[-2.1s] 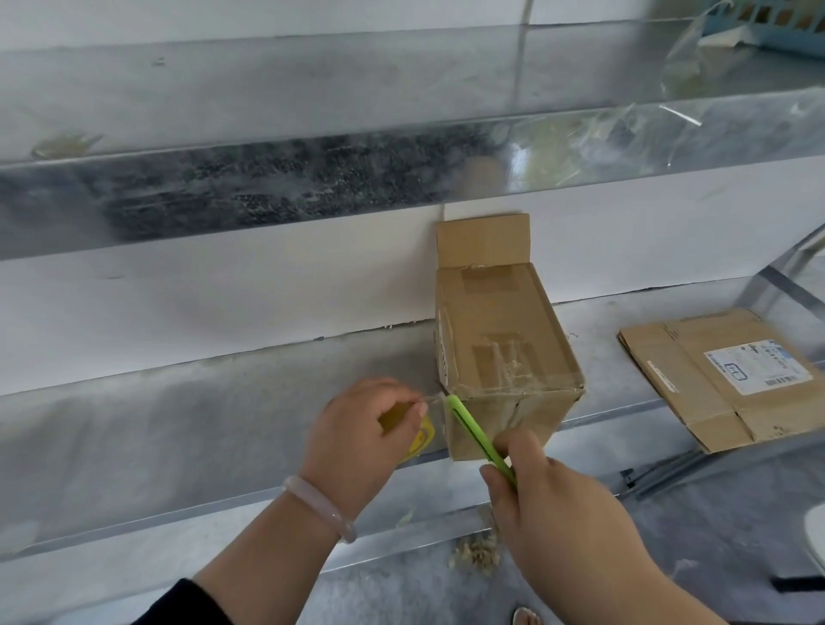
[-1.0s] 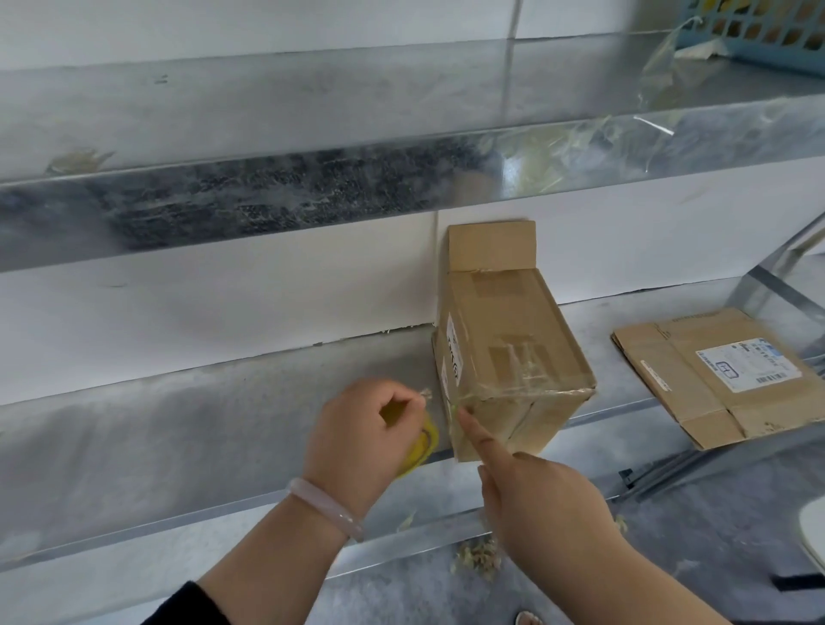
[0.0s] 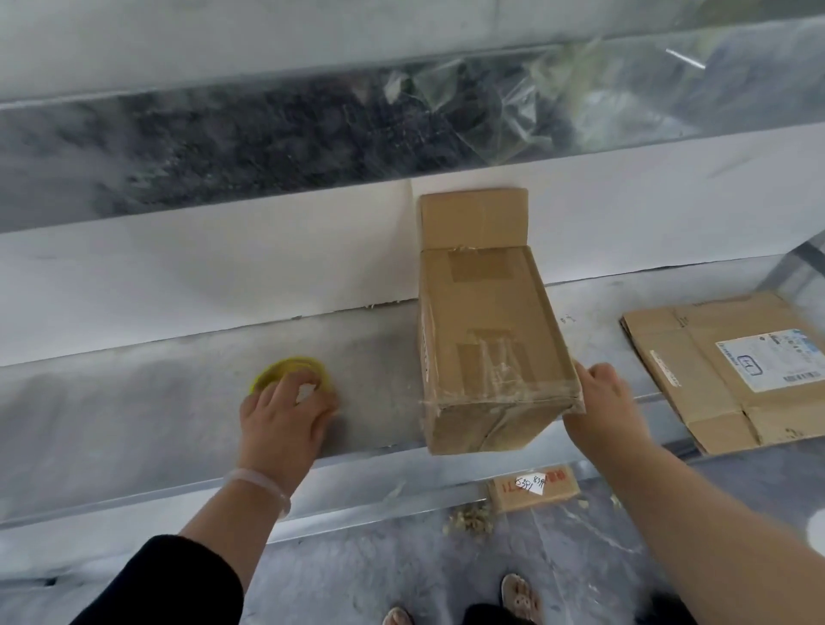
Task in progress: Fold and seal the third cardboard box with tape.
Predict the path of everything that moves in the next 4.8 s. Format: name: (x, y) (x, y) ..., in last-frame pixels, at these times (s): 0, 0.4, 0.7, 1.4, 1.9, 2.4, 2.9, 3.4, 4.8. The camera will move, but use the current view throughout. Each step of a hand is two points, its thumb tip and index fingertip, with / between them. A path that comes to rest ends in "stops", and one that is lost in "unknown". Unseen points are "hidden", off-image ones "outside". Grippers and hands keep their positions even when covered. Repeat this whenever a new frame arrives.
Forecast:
brown cardboard box: (490, 332) (490, 332) (480, 328) (478, 324) (478, 326) (479, 324) (479, 324) (475, 326) (426, 348)
green pen-shaped cutter: (533, 405) (587, 397) stops
left hand: (329, 411)/(329, 410) (449, 436)/(410, 362) (459, 404)/(401, 352) (452, 370)/(420, 326) (478, 378)/(435, 318) (449, 374)/(411, 324) (469, 374)/(423, 318) (433, 354)/(420, 321) (374, 356)/(374, 314)
right hand: (571, 390)/(564, 368) (587, 423)/(598, 364) (543, 407)/(565, 360) (548, 364)/(523, 377) (527, 366)/(521, 357) (566, 366)/(534, 348) (537, 364)/(511, 366) (573, 357)/(529, 367) (483, 382)/(490, 309)

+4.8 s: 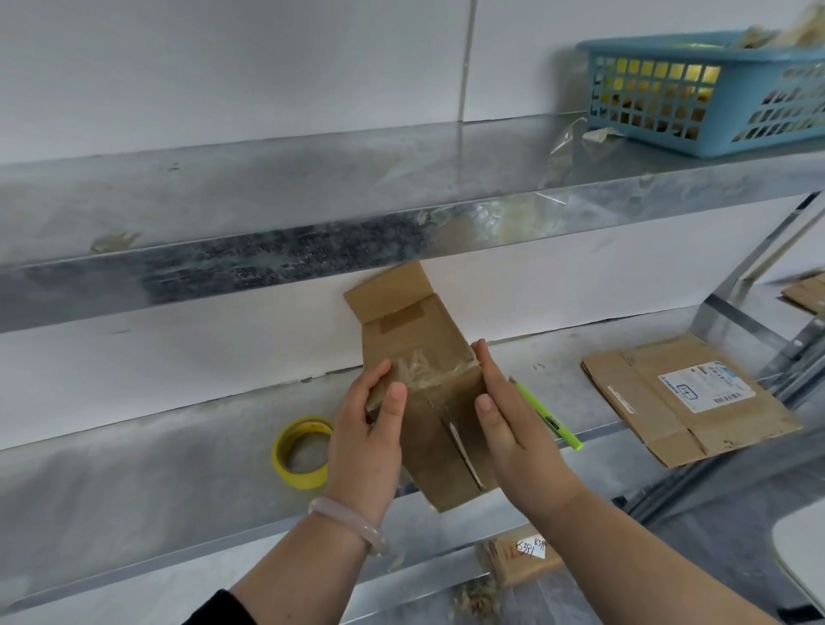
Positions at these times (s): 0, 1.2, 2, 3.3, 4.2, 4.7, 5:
brown cardboard box: (428, 387) (462, 423) (427, 413) (449, 412) (428, 401) stops
left hand: (398, 381)/(391, 357) (372, 408)/(385, 410) (428, 441)/(377, 415) (358, 380)/(381, 404) (415, 400)/(412, 360) (422, 420)/(400, 391) (393, 387)/(369, 345)
right hand: (476, 397)/(476, 345) (541, 402)/(558, 375) (454, 430)/(490, 397) (516, 371)/(516, 345) (436, 386)/(418, 359) (431, 411)/(444, 387) (468, 365)/(475, 327)

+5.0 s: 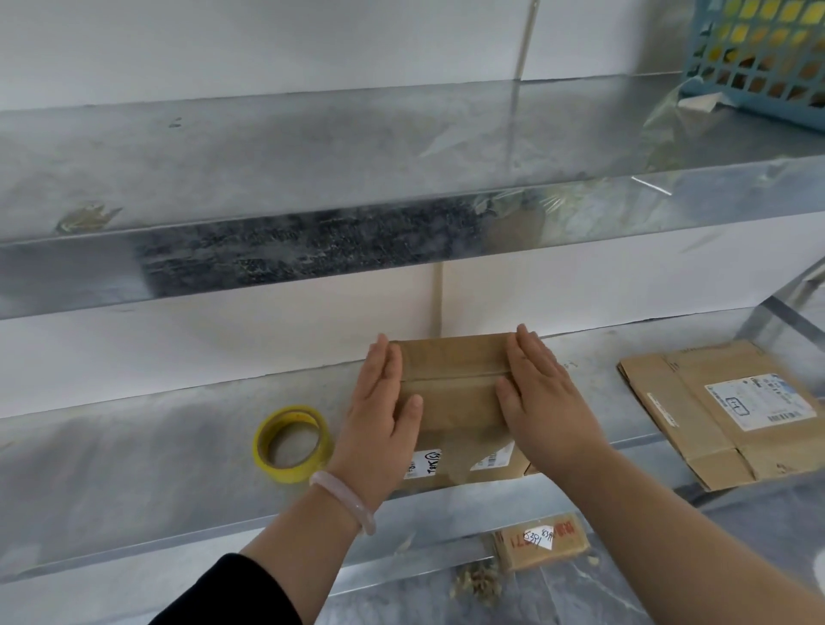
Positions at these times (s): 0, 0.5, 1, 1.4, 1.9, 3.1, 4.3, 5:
brown cardboard box: (455, 407) (459, 410) (462, 418) (457, 434) (441, 420) (440, 416) (442, 403) (203, 601)
left hand: (417, 387)/(392, 337) (404, 380)/(372, 338) (401, 375)/(403, 372) (375, 387)/(384, 380) (382, 462)/(368, 401) (367, 385)/(355, 418) (331, 360)/(319, 316) outside
right hand: (502, 367)/(512, 324) (511, 370)/(521, 325) (503, 380)/(499, 364) (546, 384)/(540, 363) (533, 413)/(531, 396) (513, 370)/(486, 395) (572, 351)/(563, 329) (367, 435)/(348, 391)

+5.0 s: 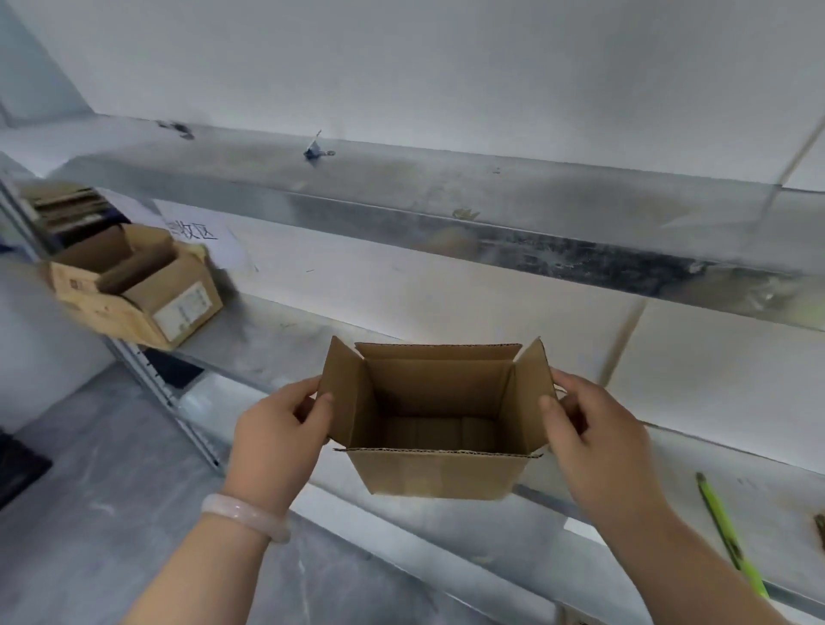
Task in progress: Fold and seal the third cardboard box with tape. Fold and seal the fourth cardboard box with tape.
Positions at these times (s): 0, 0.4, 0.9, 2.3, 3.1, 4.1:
brown cardboard box: (438, 419) (209, 377) (165, 320) (144, 280) (106, 260) hidden
left hand: (326, 392)/(339, 376) (125, 372)/(137, 358) (102, 323)/(110, 312) (122, 276)/(142, 268) (99, 251)/(138, 232) outside
right hand: (543, 397)/(538, 367) (319, 338)/(325, 318) (262, 285)/(269, 280) (210, 293)/(227, 300) (175, 278)/(209, 273) outside

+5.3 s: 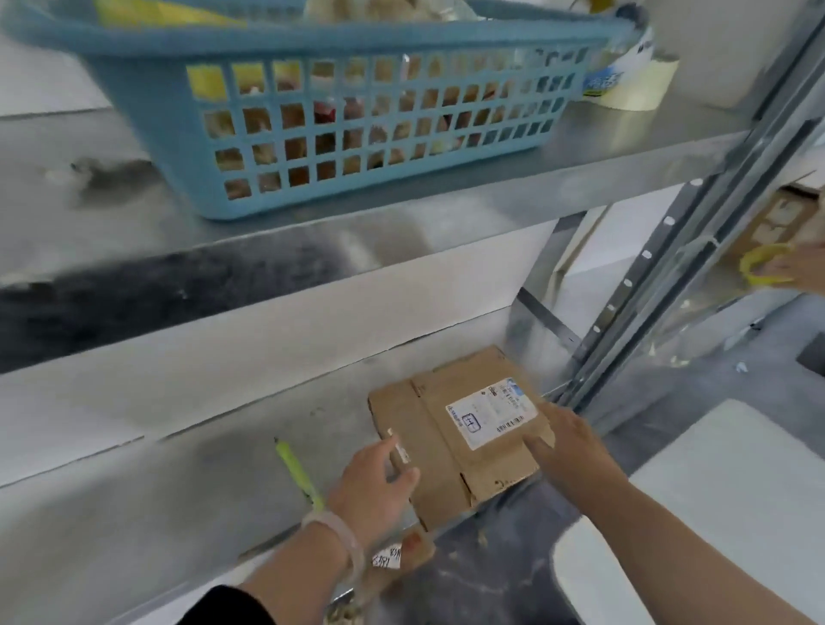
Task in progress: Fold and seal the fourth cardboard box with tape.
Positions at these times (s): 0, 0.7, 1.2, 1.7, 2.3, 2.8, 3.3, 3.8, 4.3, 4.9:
cardboard box with white and blue label: (462, 432) (447, 382) (430, 379) (433, 379) (426, 381) (433, 385) (417, 386) (423, 393) (411, 391) (389, 404)
left hand: (416, 466)/(397, 431) (378, 429)/(359, 401) (341, 429)/(341, 370) (336, 389)/(341, 356) (359, 380)/(334, 333) (376, 387)/(361, 356) (385, 379)/(362, 342) (379, 397)/(355, 371) (374, 400)/(367, 383) outside
right hand: (527, 434)/(537, 406) (513, 382)/(516, 360) (472, 392)/(466, 375) (480, 376)/(459, 345) (458, 364)/(464, 287) (461, 390)/(441, 333) (446, 381)/(431, 331) (442, 387)/(431, 348) (412, 384)/(407, 362) (406, 389)/(405, 353)

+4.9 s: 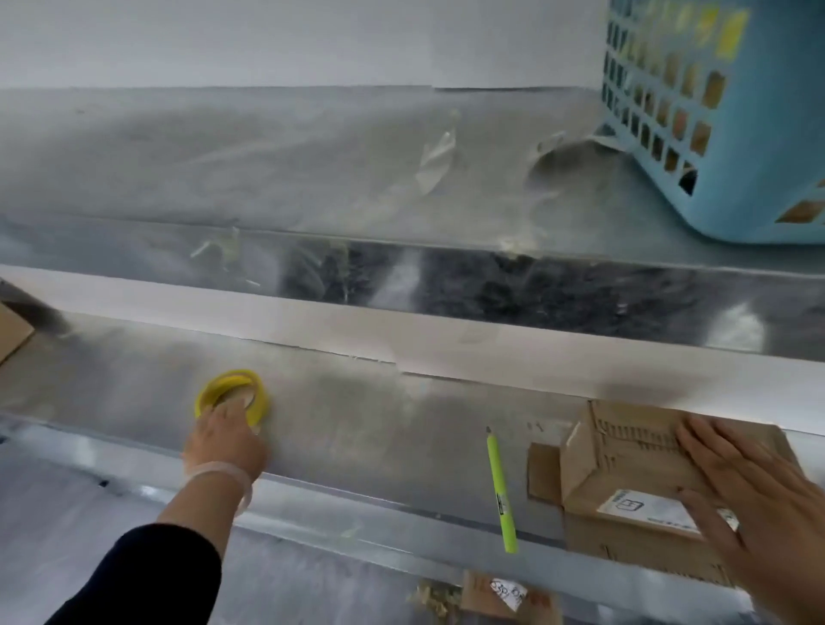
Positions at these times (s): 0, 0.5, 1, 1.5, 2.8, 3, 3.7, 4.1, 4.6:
yellow tape roll: (231, 401) (432, 379) (784, 450) outside outside outside outside outside outside
cardboard box with white and blue label: (657, 487) (676, 492) (698, 505) (731, 515) (736, 523) stops
left hand: (251, 435)/(244, 399) (424, 375)/(433, 370) (740, 374)/(720, 381) (810, 401)/(771, 429) (821, 423)/(748, 430) (823, 401)/(749, 423) (757, 366)/(715, 399) (765, 396)/(737, 398) (775, 381)/(757, 409)
right hand: (681, 480)/(686, 431) (690, 476)/(692, 429) (694, 494)/(691, 448) (757, 505)/(733, 446) (803, 437)/(793, 451) (807, 441)/(795, 443) (799, 442)/(784, 446) (815, 443)/(803, 446) (815, 445)/(805, 449)

